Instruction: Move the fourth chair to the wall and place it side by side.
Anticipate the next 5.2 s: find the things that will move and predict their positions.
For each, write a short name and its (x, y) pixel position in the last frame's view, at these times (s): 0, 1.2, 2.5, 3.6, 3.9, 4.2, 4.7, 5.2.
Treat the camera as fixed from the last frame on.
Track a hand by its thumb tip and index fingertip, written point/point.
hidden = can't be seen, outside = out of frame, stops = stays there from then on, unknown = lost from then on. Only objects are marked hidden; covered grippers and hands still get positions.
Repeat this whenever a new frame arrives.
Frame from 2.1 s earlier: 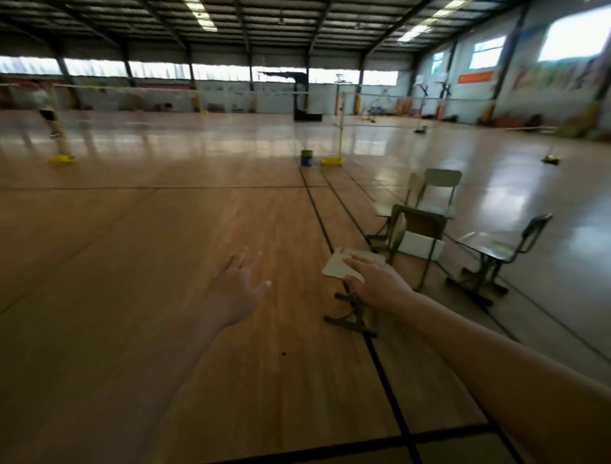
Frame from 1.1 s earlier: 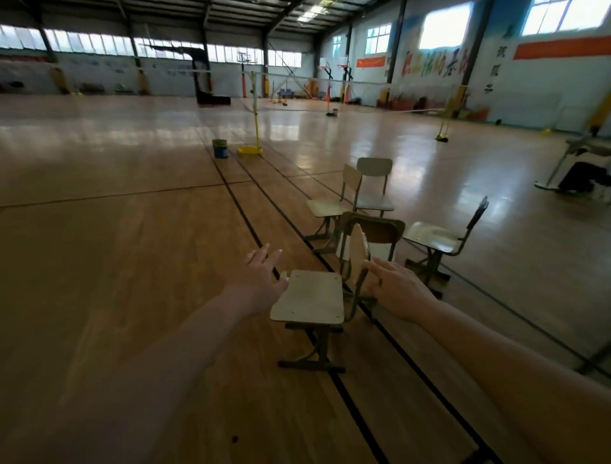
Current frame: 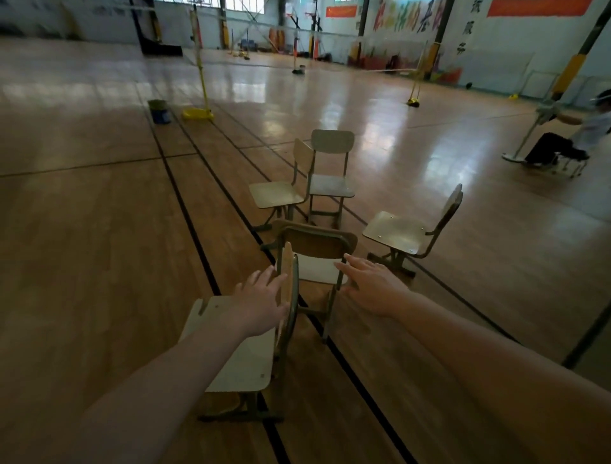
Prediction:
wooden chair with chipped seat: (246, 346) (246, 346) (240, 341) (208, 333) (193, 328) (183, 329) (178, 333) (164, 338)
left hand: (291, 298)/(284, 269) (297, 265)/(274, 248) (274, 292)/(275, 305) (176, 267)/(186, 273) (136, 263)/(150, 266) (107, 265)/(121, 266) (84, 272)/(99, 275) (82, 277)/(97, 280)
right hand: (341, 285)/(333, 255) (320, 247)/(302, 237) (278, 256)/(278, 268) (192, 239)/(200, 249) (161, 237)/(169, 243) (134, 237)/(144, 248) (122, 238)/(132, 249) (116, 237)/(124, 243)

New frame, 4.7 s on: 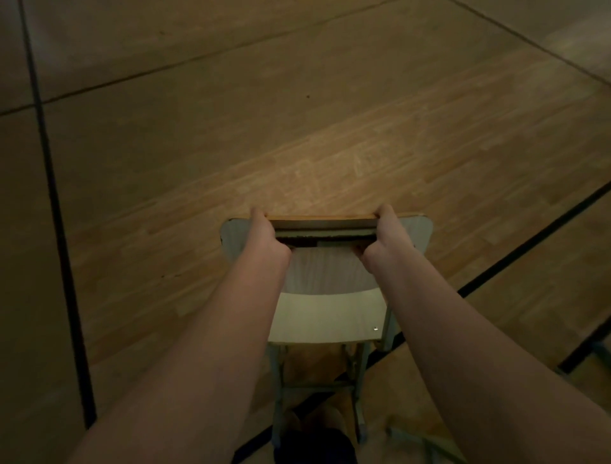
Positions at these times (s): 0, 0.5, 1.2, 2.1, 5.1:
wooden chair with chipped seat: (327, 306) (303, 319) outside outside hidden
left hand: (272, 202)/(285, 218) (208, 220)/(229, 235) outside unknown
right hand: (366, 207)/(367, 224) (325, 211)/(328, 226) outside unknown

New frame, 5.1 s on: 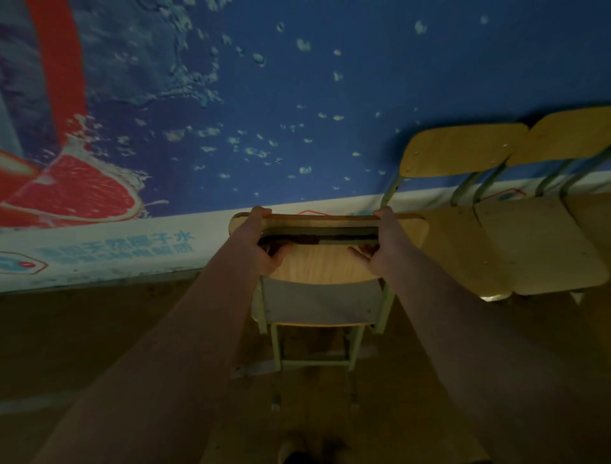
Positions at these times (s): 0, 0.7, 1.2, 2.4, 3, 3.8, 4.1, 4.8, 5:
wooden chair with chipped seat: (322, 295) (333, 393) (335, 445) outside (296, 444) (260, 426) (286, 435) (285, 447) (291, 425)
left hand: (275, 212)/(273, 221) (285, 319)/(274, 332) (266, 419)/(272, 423) outside (223, 452)/outside (129, 419)/(164, 426) outside outside outside
right hand: (366, 209)/(367, 225) (379, 319)/(382, 331) (387, 431)/(382, 439) outside outside (297, 454)/(305, 454) (316, 418)/(318, 416) (202, 422)/(168, 401) (185, 396)/(130, 413)

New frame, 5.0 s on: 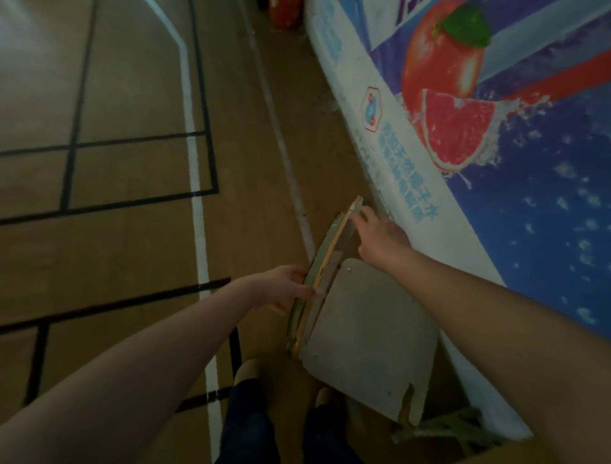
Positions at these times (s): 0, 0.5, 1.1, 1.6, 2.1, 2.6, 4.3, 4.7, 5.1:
wooden chair with chipped seat: (361, 327) (372, 330) (434, 341) (473, 331) (534, 379) (558, 366) (532, 368) (529, 368) (538, 367)
left hand: (323, 293)/(309, 274) (311, 335)/(301, 287) (395, 278)/(415, 251) (499, 239)/(537, 250) (576, 275)/(605, 293) outside unknown
right hand: (367, 241)/(352, 210) (363, 220)/(340, 205) (542, 258)/(532, 256) outside outside outside outside/(610, 399) outside outside

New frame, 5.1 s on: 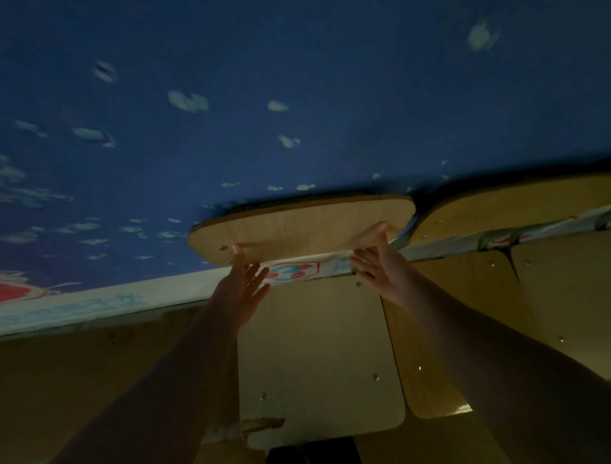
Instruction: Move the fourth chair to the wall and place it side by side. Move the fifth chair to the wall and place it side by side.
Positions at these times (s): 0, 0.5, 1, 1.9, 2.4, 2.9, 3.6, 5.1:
wooden chair with chipped seat: (317, 335) (290, 368) outside hidden hidden hidden hidden hidden
left hand: (239, 249)/(254, 261) (271, 216)/(277, 218) unknown
right hand: (378, 227)/(360, 249) (356, 235)/(362, 226) unknown

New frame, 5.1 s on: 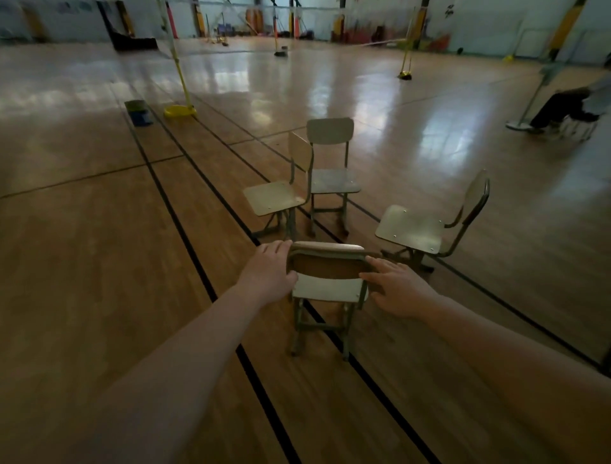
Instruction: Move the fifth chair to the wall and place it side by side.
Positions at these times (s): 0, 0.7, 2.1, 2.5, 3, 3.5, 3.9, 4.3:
wooden chair with pale seat: (327, 285) (327, 285) (330, 251) (326, 248) (327, 248) (332, 253) (350, 236) (394, 235)
left hand: (296, 267)/(290, 236) (324, 273)/(326, 247) (324, 175)/(314, 189) (323, 172)/(314, 183) (323, 170)/(317, 182) (320, 176)/(313, 186) (350, 150)/(345, 154) (405, 141)/(400, 147)
right hand: (369, 291)/(355, 268) (358, 278)/(353, 251) (358, 200)/(354, 182) (346, 172)/(347, 188) (350, 175)/(352, 186) (353, 180)/(357, 191) (383, 160)/(385, 169) (440, 158)/(441, 164)

